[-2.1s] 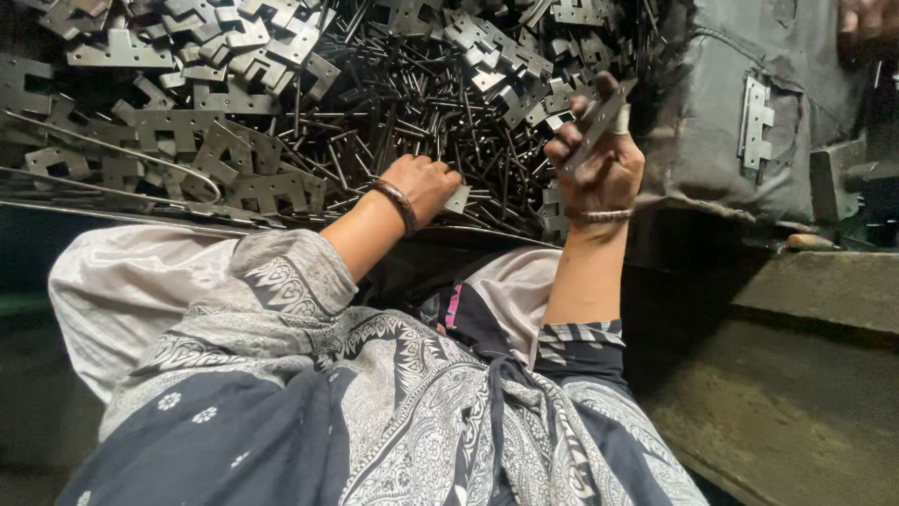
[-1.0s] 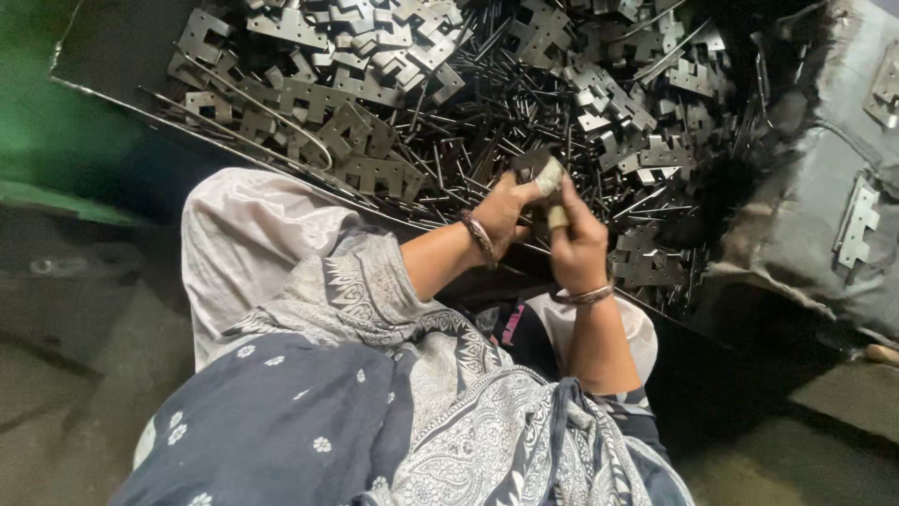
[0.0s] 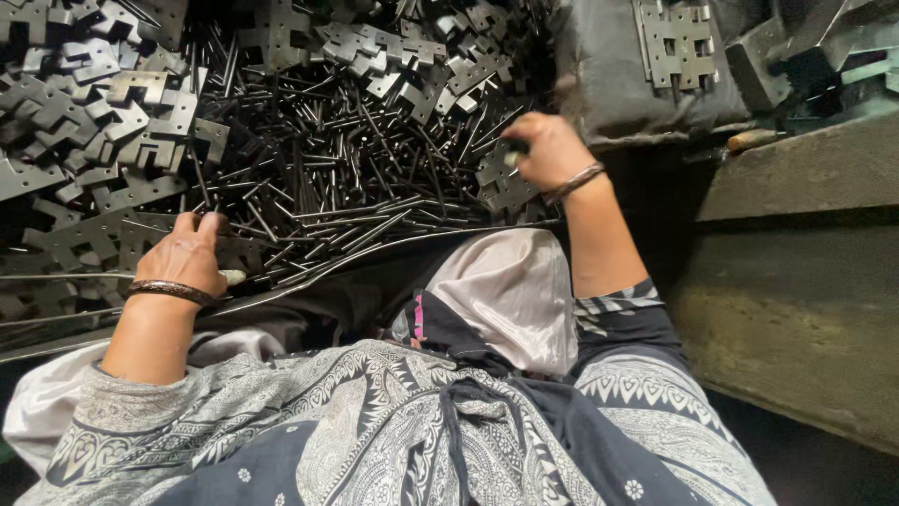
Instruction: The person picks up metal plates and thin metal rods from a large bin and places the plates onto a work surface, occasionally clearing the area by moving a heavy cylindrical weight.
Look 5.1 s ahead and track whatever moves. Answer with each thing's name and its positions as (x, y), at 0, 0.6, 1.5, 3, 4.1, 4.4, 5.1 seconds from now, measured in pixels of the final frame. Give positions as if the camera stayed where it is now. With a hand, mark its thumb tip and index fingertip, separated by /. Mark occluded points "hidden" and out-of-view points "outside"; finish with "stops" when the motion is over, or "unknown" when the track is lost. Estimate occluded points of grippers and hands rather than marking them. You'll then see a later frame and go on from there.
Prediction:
notched steel hinge plate: hidden hidden (278, 240) (256, 188) (278, 225) (260, 238) (260, 238)
notched steel hinge plate: hidden (501, 179) (366, 161) (427, 153) (341, 202) (378, 180) (392, 167)
left hand: (218, 275)/(218, 226) (223, 283)/(228, 238) (268, 194)/(303, 197) (263, 182)/(267, 158) (328, 174)/(343, 164) (271, 221)/(232, 188) (187, 224)/(182, 207)
right hand: (522, 155)/(514, 122) (505, 198)/(513, 141) (402, 145)/(401, 133) (442, 171)/(439, 140) (356, 209)/(355, 169) (397, 182)/(391, 152) (418, 165)/(408, 137)

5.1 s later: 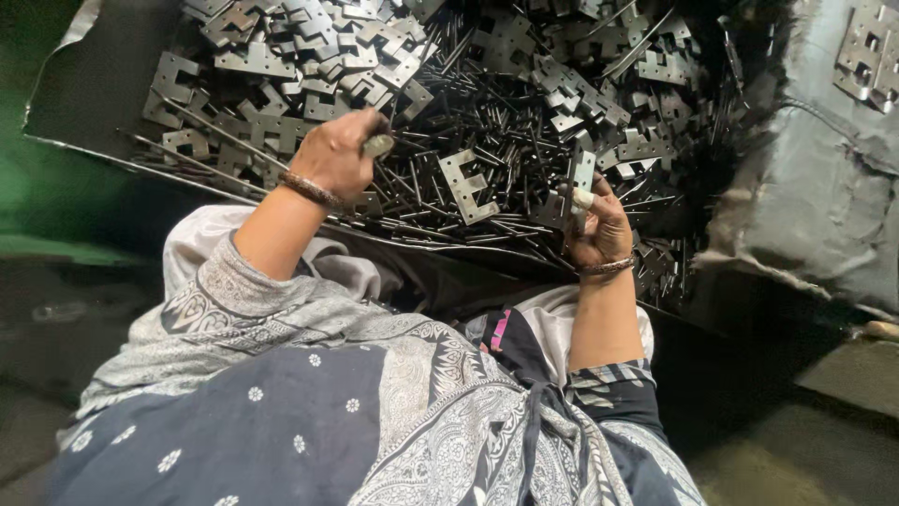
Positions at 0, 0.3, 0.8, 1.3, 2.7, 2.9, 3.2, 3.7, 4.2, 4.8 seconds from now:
notched steel hinge plate: (579, 186) (572, 194) (582, 184) (584, 191) (867, 197) (867, 197) (867, 197) hidden hidden hidden
notched steel hinge plate: hidden (336, 150) (474, 119) (425, 130) (871, 197) (871, 197) (871, 197) hidden hidden hidden
notched steel hinge plate: hidden hidden hidden hidden (515, 161) (498, 168) (445, 145) (381, 20) outside hidden
left hand: (378, 155)/(380, 141) (367, 207)/(366, 181) (453, 163)/(455, 140) (431, 185)/(444, 109) (498, 168)/(503, 158) (481, 141)/(487, 140) (413, 116)/(427, 111) (225, 67)/(178, 19) (219, 79)/(185, 40) (218, 88)/(201, 58)
right hand: (585, 195)/(585, 169) (585, 197)/(583, 169) (591, 196)/(589, 168) (582, 198)/(589, 168) (615, 193)/(635, 149) (512, 188)/(516, 150) (474, 169)/(456, 143) (403, 17)/(392, 11) outside (395, 51)/(381, 42)

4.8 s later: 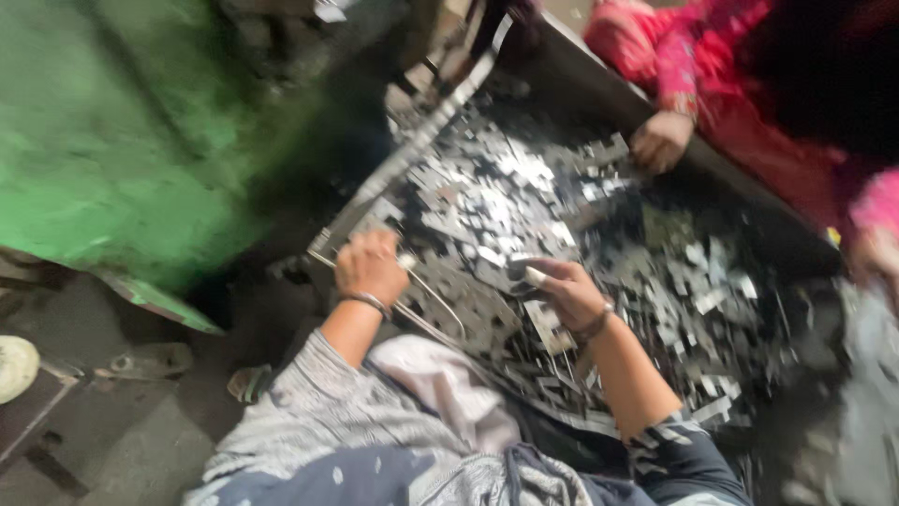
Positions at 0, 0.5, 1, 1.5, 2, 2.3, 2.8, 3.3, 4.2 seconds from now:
notched steel hinge plate: (548, 327) (548, 327) (548, 327) (561, 307) (601, 316) (621, 345) (576, 367) (562, 366) outside
notched steel hinge plate: hidden hidden hidden hidden (676, 377) (643, 378) (661, 384) (616, 370) outside
left hand: (394, 259)/(392, 238) (440, 287)/(441, 255) (473, 322)/(454, 270) (514, 313)/(506, 287) (510, 275)/(517, 264) (556, 315)/(568, 306) (523, 360)/(530, 352) (537, 342)/(552, 344) (426, 318)/(428, 292)
right hand: (530, 269)/(517, 259) (689, 378)/(691, 368) (587, 391)/(596, 354) (616, 389)/(627, 359) (650, 378)/(657, 353) (615, 374)/(623, 348) (635, 384)/(640, 366) (599, 384)/(612, 353) (882, 456)/outside

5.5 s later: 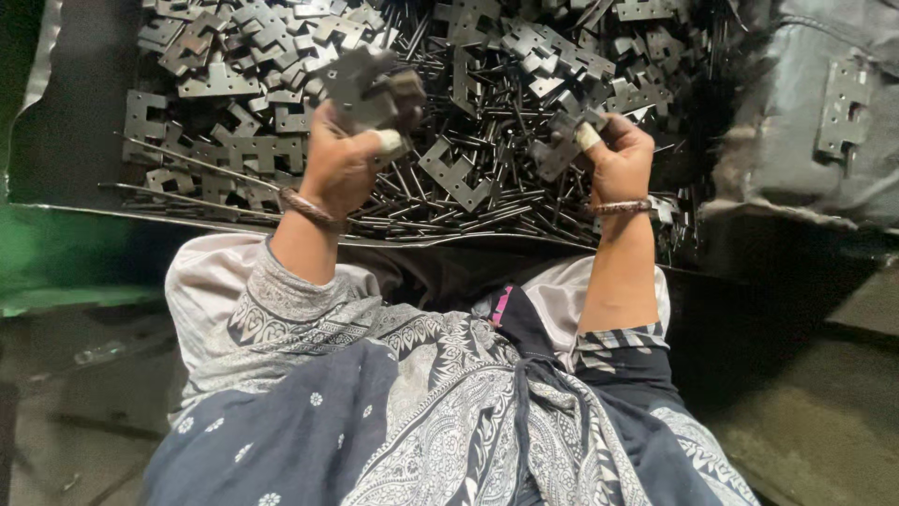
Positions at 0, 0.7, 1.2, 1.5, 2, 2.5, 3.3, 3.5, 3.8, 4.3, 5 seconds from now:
notched steel hinge plate: (361, 96) (376, 150) (500, 161) (861, 90) (876, 108) stops
notched steel hinge plate: (565, 143) (580, 154) (508, 171) (861, 95) (879, 108) stops
notched steel hinge plate: hidden hidden hidden (430, 169) (430, 161) (385, 71) (471, 138) (399, 117) (428, 185) (489, 158) (694, 103)
notched steel hinge plate: hidden hidden hidden hidden hidden (616, 149) (608, 171) (606, 161) (492, 158) (499, 163) (704, 107)
left hand: (400, 134)/(396, 79) (396, 129)/(407, 118) (444, 167)/(455, 158) (428, 183)/(392, 146) (449, 182)/(427, 158) (341, 64)/(361, 43) (476, 160)/(472, 144) (432, 133)/(434, 126) (435, 164)/(450, 148) (418, 172)/(434, 148) (351, 202)/(326, 156)
right hand: (581, 127)/(587, 116) (589, 143)/(590, 126) (515, 184)/(517, 138) (790, 137)/(854, 100) (692, 144)/(689, 118) (625, 153)/(624, 139) (601, 163)/(603, 136) (600, 161)/(608, 136) (509, 176)/(515, 122) (521, 179)/(506, 137) (676, 130)/(679, 102)

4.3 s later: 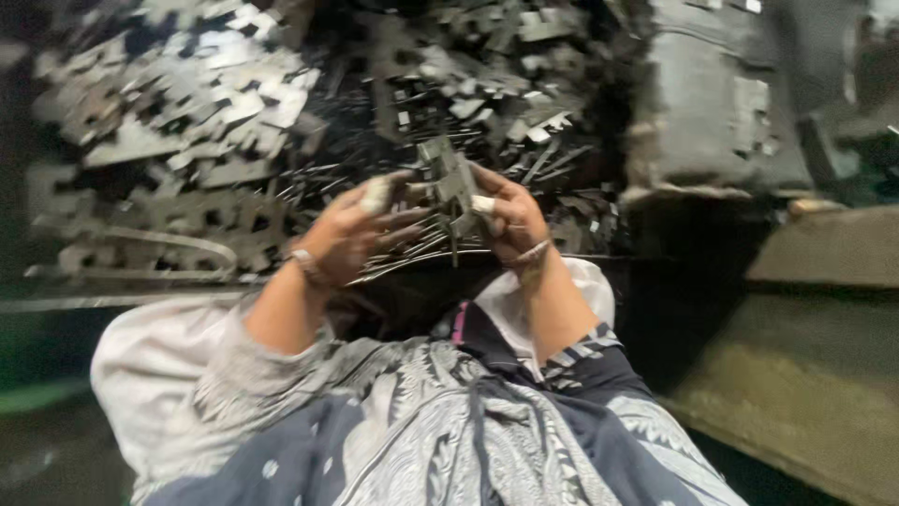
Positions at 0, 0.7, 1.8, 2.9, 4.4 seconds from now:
notched steel hinge plate: (447, 186) (627, 127) (740, 129) hidden hidden
notched steel hinge plate: (457, 190) (636, 130) (742, 129) hidden hidden
notched steel hinge plate: hidden (259, 181) (402, 135) (472, 174) (754, 118)
notched steel hinge plate: hidden hidden (542, 170) (474, 178) (757, 118)
left hand: (379, 202)/(393, 178) (312, 235)/(284, 190) (407, 153)/(412, 126) (415, 181)/(401, 160) (380, 172)/(373, 158)
right hand: (479, 203)/(461, 164) (615, 151)/(615, 126) (560, 152)/(558, 136) (500, 182)/(490, 148) (556, 145)/(554, 125)

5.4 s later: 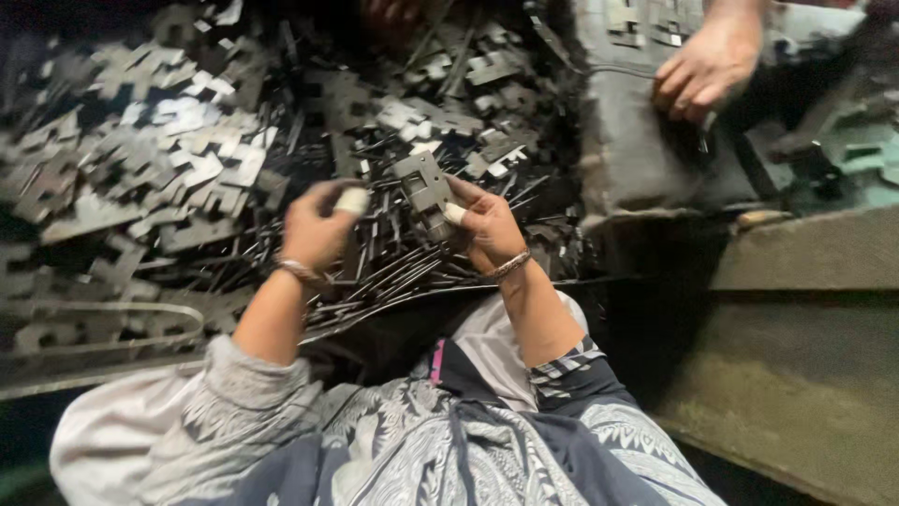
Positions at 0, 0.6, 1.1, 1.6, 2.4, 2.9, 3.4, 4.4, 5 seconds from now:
notched steel hinge plate: (424, 194) (663, 127) (663, 127) (663, 127) (663, 127) hidden hidden hidden hidden
notched steel hinge plate: (430, 198) (665, 127) (665, 127) (665, 127) (665, 127) hidden hidden hidden hidden
notched steel hinge plate: hidden (247, 173) (230, 152) (396, 211) (423, 208) (655, 94) (656, 134) stops
notched steel hinge plate: hidden hidden hidden (509, 208) (432, 209) (657, 94) (658, 134) stops
notched steel hinge plate: (346, 165) (346, 165) (346, 165) (346, 165) (346, 165) (366, 195) (389, 232) (413, 227) (347, 244)
left hand: (356, 210)/(349, 185) (272, 231)/(257, 195) (255, 213)/(228, 175) (375, 216)/(379, 211) (419, 211)/(415, 199) (341, 197)/(354, 187) (368, 268)/(381, 250) (391, 232)/(404, 225) (366, 225)/(369, 206)
right hand: (452, 209)/(446, 175) (592, 169)/(591, 145) (549, 230)/(543, 222) (537, 216)/(545, 183) (446, 241)/(442, 205) (657, 128)/(668, 89) (523, 241)/(541, 230) (533, 243)/(538, 221) (505, 203)/(503, 175)

